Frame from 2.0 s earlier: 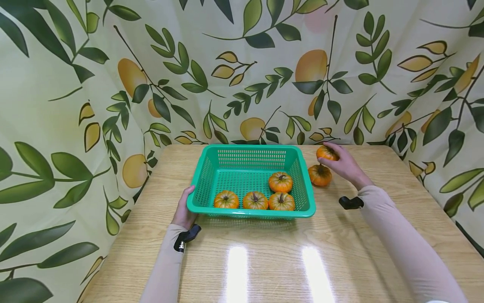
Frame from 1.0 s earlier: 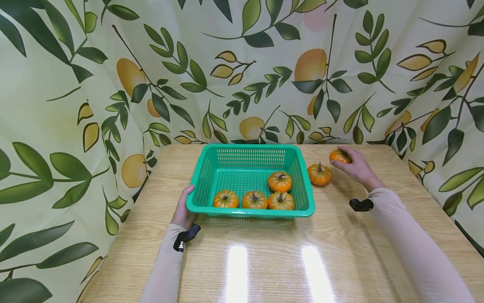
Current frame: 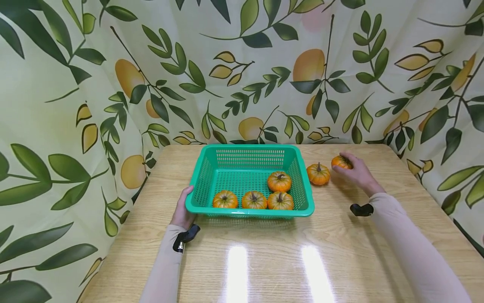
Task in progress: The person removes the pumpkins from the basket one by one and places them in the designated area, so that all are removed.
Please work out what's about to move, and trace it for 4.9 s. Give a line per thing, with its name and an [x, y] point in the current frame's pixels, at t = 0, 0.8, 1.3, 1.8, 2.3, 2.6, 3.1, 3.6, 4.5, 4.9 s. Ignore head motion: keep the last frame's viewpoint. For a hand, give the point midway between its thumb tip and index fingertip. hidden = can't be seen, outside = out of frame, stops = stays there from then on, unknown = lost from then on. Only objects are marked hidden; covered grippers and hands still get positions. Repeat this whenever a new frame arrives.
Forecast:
right hand: [342, 159] [340, 166] [341, 165] [340, 167] [340, 168] [340, 169] [340, 169] [340, 166] [336, 143] [322, 128]

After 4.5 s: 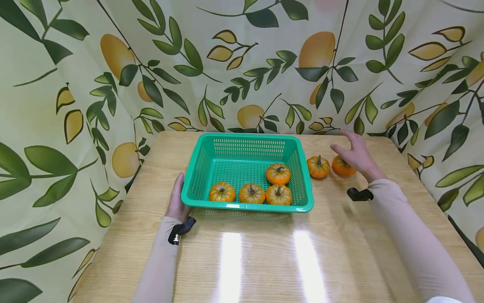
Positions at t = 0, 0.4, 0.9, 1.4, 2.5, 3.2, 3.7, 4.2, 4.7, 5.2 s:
right hand: [340, 137] [326, 120] [300, 109] [283, 120] [250, 163] [262, 161] [270, 162] [269, 169] [262, 169] [259, 173]

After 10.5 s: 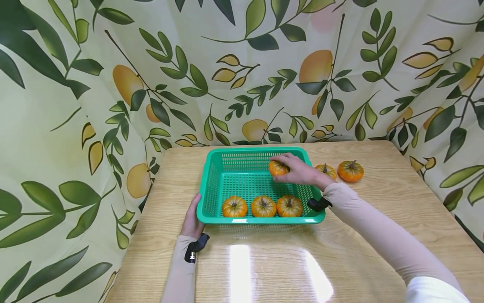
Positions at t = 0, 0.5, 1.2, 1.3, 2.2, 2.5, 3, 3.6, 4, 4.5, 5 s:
small orange pumpkin: [279, 167] [283, 165] [294, 159] [297, 158] [320, 153] [327, 150] [339, 149] [356, 146] [365, 146] [372, 150] [376, 151]
right hand: [275, 169] [278, 166] [289, 160] [292, 159] [316, 152] [324, 150] [335, 148] [352, 143] [361, 143] [369, 146] [374, 148]

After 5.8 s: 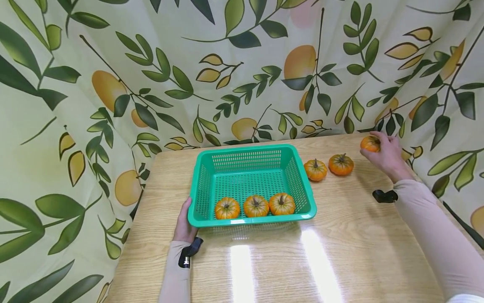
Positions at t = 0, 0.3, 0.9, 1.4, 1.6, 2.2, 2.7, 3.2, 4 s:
small orange pumpkin: [371, 145] [372, 147] [371, 154] [366, 159] stops
right hand: [372, 138] [374, 140] [371, 148] [368, 154] [367, 156] [368, 162] [367, 164] [369, 164] [372, 162]

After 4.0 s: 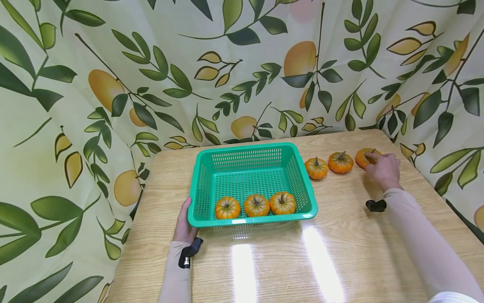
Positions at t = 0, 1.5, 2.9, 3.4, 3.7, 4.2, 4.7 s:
right hand: [374, 160] [336, 128] [286, 158] [279, 172] [278, 180] [275, 191] [277, 198]

